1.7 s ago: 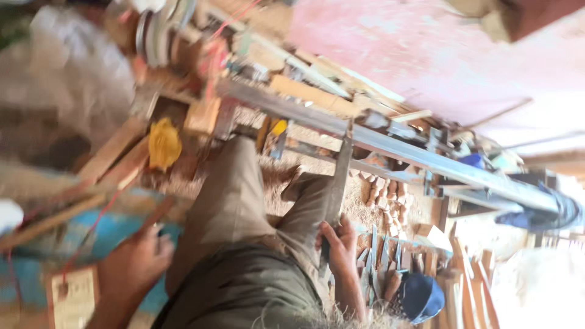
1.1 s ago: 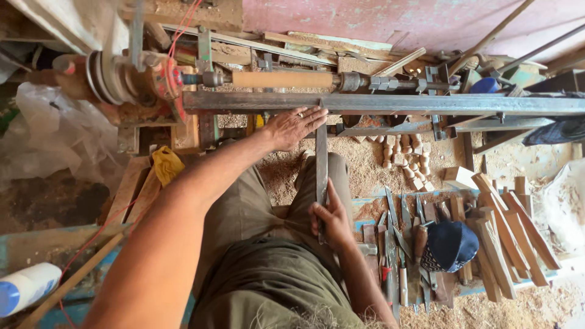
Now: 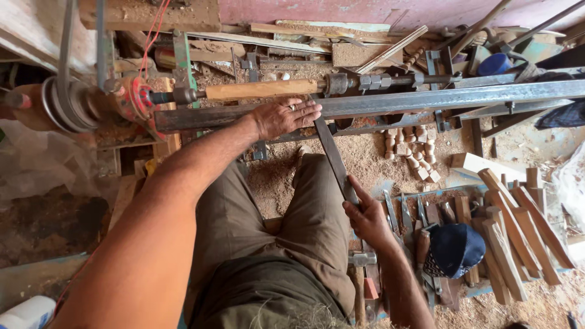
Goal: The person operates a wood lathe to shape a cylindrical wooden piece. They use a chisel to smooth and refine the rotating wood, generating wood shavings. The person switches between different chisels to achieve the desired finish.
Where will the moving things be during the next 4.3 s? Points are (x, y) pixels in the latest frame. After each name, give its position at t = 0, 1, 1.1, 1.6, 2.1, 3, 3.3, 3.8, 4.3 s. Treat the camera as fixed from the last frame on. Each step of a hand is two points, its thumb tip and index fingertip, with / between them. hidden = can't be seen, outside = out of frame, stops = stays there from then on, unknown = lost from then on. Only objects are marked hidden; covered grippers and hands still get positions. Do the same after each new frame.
long flat steel chisel: (336, 163) (326, 161) (320, 163) (336, 154) (321, 160) (326, 158) (315, 160) (312, 169) (313, 165)
right hand: (344, 205)/(351, 177) (328, 205)/(340, 179) (316, 204)/(331, 179) (351, 195)/(354, 169) (321, 205)/(334, 179) (330, 205)/(340, 180) (309, 206)/(325, 183) (313, 210)/(317, 192) (311, 212)/(322, 188)

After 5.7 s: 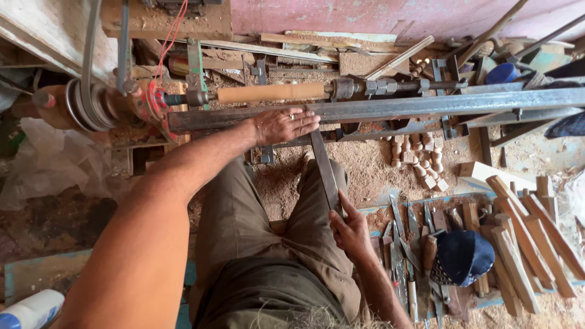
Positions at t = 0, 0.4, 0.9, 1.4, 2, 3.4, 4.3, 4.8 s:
long flat steel chisel: (325, 171) (321, 165) (340, 160) (322, 166) (325, 163) hidden hidden (375, 223)
left hand: (297, 122)/(317, 122) (297, 121)/(320, 117) (299, 119)/(318, 117) (298, 119)/(317, 117) (298, 116)/(316, 115) (385, 101)/(402, 68) (376, 100)/(397, 74) (384, 109)/(412, 84)
right hand: (330, 214)/(339, 190) (321, 209)/(332, 186) (357, 197)/(357, 175) (325, 210)/(333, 188) (336, 207)/(341, 184) (456, 73)/(452, 73) unknown

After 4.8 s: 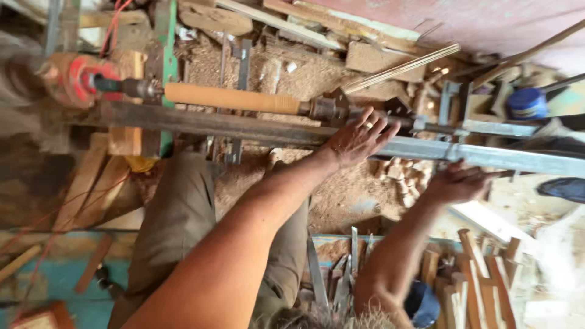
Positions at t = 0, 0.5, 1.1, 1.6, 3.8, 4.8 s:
long flat steel chisel: (317, 276) (317, 276) (317, 276) (317, 276) hidden (294, 245)
metal tailstock screw handle: (463, 114) (465, 110) (481, 123) (469, 112) hidden hidden
left hand: (368, 135)/(403, 118) (367, 137)/(389, 117) (353, 161)/(385, 118) (360, 146)/(386, 120) (401, 124)/(381, 122) (230, 207)/(233, 187)
right hand: (507, 173)/(513, 156) (429, 59)/(436, 74) (458, 142)/(444, 151) (486, 78)/(490, 77) (434, 110)/(436, 112) (279, 285)/(305, 264)

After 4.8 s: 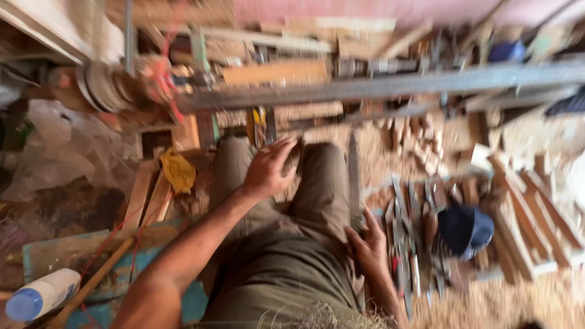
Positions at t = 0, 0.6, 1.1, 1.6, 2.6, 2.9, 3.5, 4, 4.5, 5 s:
long flat steel chisel: (355, 187) (320, 152) (331, 146) (318, 149) (319, 146) (325, 144) (326, 142) (324, 139) (320, 142) (319, 142)
left hand: (293, 165)/(294, 144) (299, 117)/(324, 104) (302, 103)/(319, 102) (302, 102)/(319, 101) (296, 99)/(321, 97) (297, 96)/(319, 96) (300, 94)/(313, 93) (280, 114)/(308, 96) stops
right hand: (349, 233)/(365, 211) (317, 187)/(331, 165) (342, 182)/(347, 159) (317, 187)/(330, 165) (317, 186)/(330, 164) (331, 184)/(338, 161) (338, 181)/(341, 158) (338, 180)/(341, 157) (326, 184)/(334, 161) (324, 184)/(333, 160)

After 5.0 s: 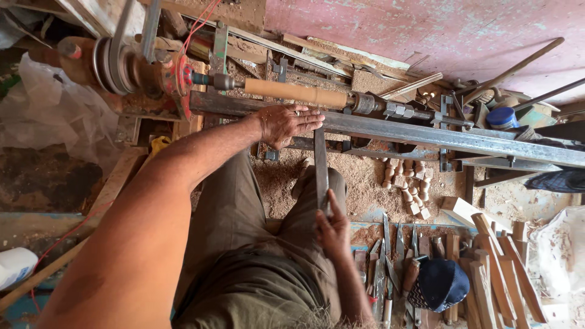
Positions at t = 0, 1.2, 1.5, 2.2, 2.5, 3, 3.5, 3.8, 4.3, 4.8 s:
long flat steel chisel: (321, 169) (325, 168) (331, 170) (304, 172) (311, 172) (313, 169) (311, 168) (318, 164) (296, 172) (312, 166)
left hand: (288, 136)/(320, 120) (286, 123)/(312, 127) (290, 137)/(307, 136) (274, 136)/(312, 125) (274, 131)/(311, 124) (279, 130)/(310, 120) (283, 117)/(306, 122) (279, 122)/(305, 122) (277, 119)/(303, 129) (280, 124)/(301, 125)
right hand: (318, 213)/(331, 190) (335, 211)/(341, 187) (341, 215)/(346, 190) (297, 212)/(312, 191) (309, 213)/(321, 190) (314, 211)/(326, 188) (312, 210)/(322, 187) (326, 208)/(333, 184) (287, 211)/(304, 189) (321, 207)/(328, 181)

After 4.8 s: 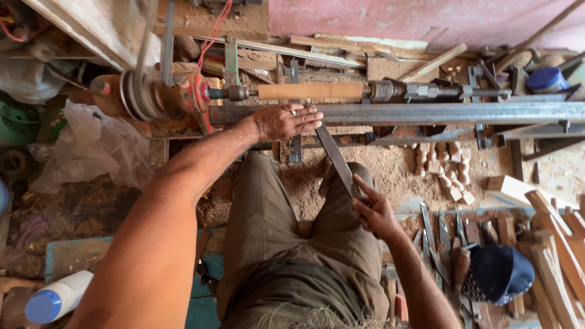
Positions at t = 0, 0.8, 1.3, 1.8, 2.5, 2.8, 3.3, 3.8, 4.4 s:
long flat steel chisel: (337, 163) (326, 166) (333, 163) (322, 162) (314, 162) (311, 163) (319, 164) (336, 153) (305, 167)
left hand: (299, 125)/(320, 122) (300, 120)/(321, 117) (298, 120)/(323, 115) (290, 112)/(317, 112) (290, 118)/(319, 112) (287, 125)/(319, 113) (298, 122)/(318, 115) (294, 123)/(315, 112) (289, 120)/(312, 112)
right hand: (352, 203)/(356, 176) (331, 211)/(342, 184) (344, 206)/(351, 180) (324, 207)/(336, 181) (308, 208)/(323, 183) (299, 207)/(317, 184) (317, 210)/(330, 183) (359, 194)/(359, 167) (298, 212)/(315, 184)

